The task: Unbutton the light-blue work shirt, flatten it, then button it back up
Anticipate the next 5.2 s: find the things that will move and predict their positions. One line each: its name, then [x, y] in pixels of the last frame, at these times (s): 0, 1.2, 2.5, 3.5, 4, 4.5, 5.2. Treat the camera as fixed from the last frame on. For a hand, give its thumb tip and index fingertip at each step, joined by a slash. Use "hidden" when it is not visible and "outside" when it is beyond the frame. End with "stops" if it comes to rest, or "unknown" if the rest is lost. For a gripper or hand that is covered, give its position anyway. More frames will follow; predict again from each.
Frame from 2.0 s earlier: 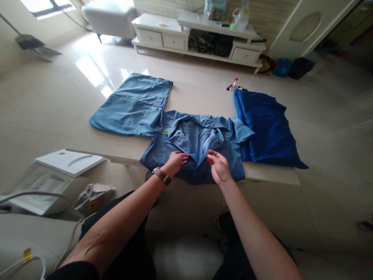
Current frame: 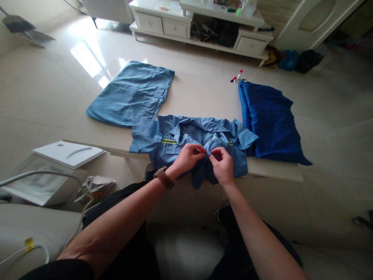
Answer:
light-blue work shirt with yellow stripes: [199, 146] [198, 147] [198, 149] [198, 152] [199, 154] stops
left hand: [205, 156]/[207, 154] [206, 154]/[203, 152] [203, 156]/[201, 151] [204, 142]/[194, 145] [205, 151]/[201, 148] [203, 152]/[205, 149] [201, 155]/[205, 150]
right hand: [209, 154]/[212, 153] [208, 156]/[207, 157] [207, 155]/[209, 158] [217, 150]/[219, 146] [215, 153]/[215, 147] [211, 152]/[211, 147] [208, 155]/[211, 148]

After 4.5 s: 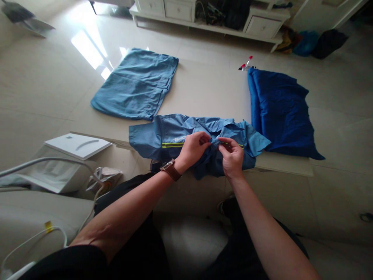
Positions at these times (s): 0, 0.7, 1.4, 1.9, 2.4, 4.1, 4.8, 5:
light-blue work shirt with yellow stripes: [204, 147] [204, 148] [205, 149] [205, 150] [205, 149] [207, 154] stops
left hand: [210, 144]/[211, 141] [207, 147]/[212, 142] [216, 143]/[206, 141] [214, 150]/[209, 144] [201, 139]/[199, 139] [188, 130]/[188, 127] [183, 124]/[184, 126] [178, 121]/[180, 123]
right hand: [217, 144]/[218, 139] [214, 147]/[218, 141] [215, 146]/[218, 145] [216, 145]/[225, 143] [218, 145]/[225, 145] [240, 135]/[244, 135] [242, 138]/[244, 140] [240, 140]/[242, 139]

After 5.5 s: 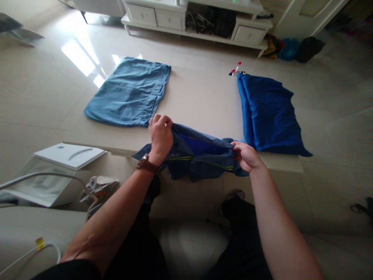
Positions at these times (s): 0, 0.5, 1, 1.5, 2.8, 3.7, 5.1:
light-blue work shirt with yellow stripes: [199, 156] [199, 156] [197, 155] [196, 155] [192, 157] [218, 177] [200, 94]
left hand: [169, 123]/[171, 127] [170, 123]/[173, 127] [165, 122]/[169, 124] [165, 122]/[169, 124] [168, 122]/[170, 126] [161, 132]/[163, 139] [179, 139]/[180, 129]
right hand: [233, 149]/[232, 146] [225, 147]/[228, 145] [225, 143]/[226, 141] [222, 143]/[222, 144] [215, 148]/[216, 149] [319, 158]/[298, 153] [214, 147]/[214, 134]

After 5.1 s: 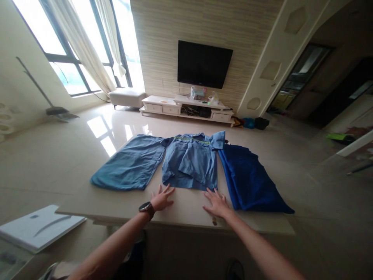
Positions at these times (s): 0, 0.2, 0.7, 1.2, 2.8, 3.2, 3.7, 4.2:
light-blue work shirt with yellow stripes: [190, 162] [191, 164] [192, 163] [190, 189] hidden [194, 146] [188, 198] [188, 203]
left hand: [173, 201]/[174, 190] [174, 196]/[174, 184] [167, 185]/[170, 185] [149, 228]/[155, 226] unknown
right hand: [205, 208]/[204, 194] [205, 204]/[206, 191] [212, 191]/[209, 185] [229, 239]/[219, 233] unknown

